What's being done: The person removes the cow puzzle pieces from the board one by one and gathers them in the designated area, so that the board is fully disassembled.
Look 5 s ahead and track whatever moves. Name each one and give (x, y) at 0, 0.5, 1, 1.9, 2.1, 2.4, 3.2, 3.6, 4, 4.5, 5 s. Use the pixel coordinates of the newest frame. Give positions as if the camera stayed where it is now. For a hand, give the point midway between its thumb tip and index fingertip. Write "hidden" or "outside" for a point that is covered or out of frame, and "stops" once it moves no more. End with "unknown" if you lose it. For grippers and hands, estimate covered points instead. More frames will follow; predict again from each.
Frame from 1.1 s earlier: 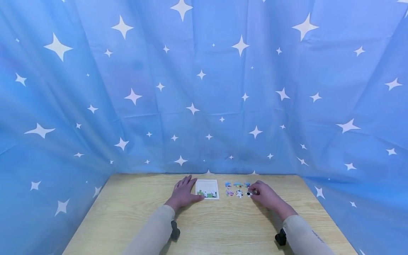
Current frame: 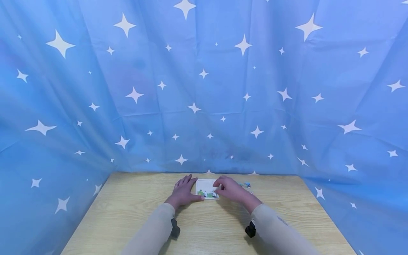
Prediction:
green corner puzzle piece: (200, 193) (200, 193) (201, 193) (201, 193) (201, 193) (202, 192) (212, 192) (219, 192) (223, 194) (228, 196) (230, 197)
right hand: (219, 190) (206, 192) (205, 194) (206, 194) (206, 194) (207, 193) (218, 192) (224, 193) (229, 194) (234, 195) (236, 196)

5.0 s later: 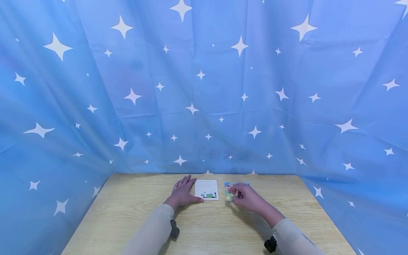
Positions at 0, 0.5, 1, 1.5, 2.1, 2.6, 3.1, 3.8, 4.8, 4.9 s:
right hand: (235, 196) (237, 199) (236, 203) (235, 204) (236, 204) (235, 203) (228, 197) (212, 194) (209, 197) (209, 197)

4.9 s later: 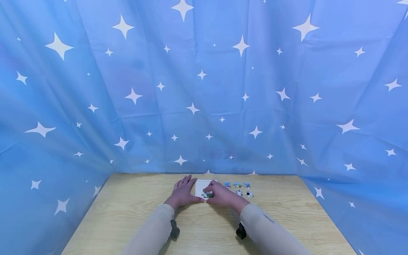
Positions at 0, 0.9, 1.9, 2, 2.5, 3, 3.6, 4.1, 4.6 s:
white and green edge puzzle piece: (207, 196) (207, 195) (207, 194) (207, 194) (210, 191) (219, 189) (230, 189) (236, 191) (241, 193)
right hand: (209, 197) (210, 197) (210, 197) (210, 197) (213, 192) (221, 191) (231, 190) (239, 192) (243, 194)

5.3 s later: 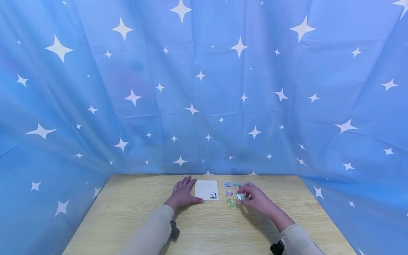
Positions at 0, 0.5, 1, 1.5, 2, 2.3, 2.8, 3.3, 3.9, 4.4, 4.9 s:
right hand: (244, 199) (244, 204) (244, 205) (244, 205) (243, 203) (237, 199) (222, 195) (215, 195) stops

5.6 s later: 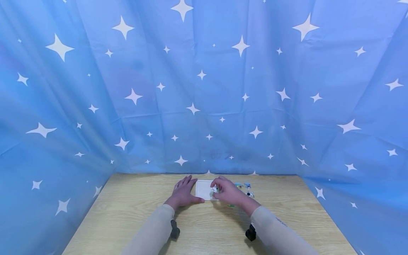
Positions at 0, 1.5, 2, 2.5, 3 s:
white, black and green corner puzzle piece: (215, 191) (237, 193) (244, 196) (250, 200) (253, 203)
right hand: (217, 192) (237, 194) (246, 197) (252, 202) (255, 206)

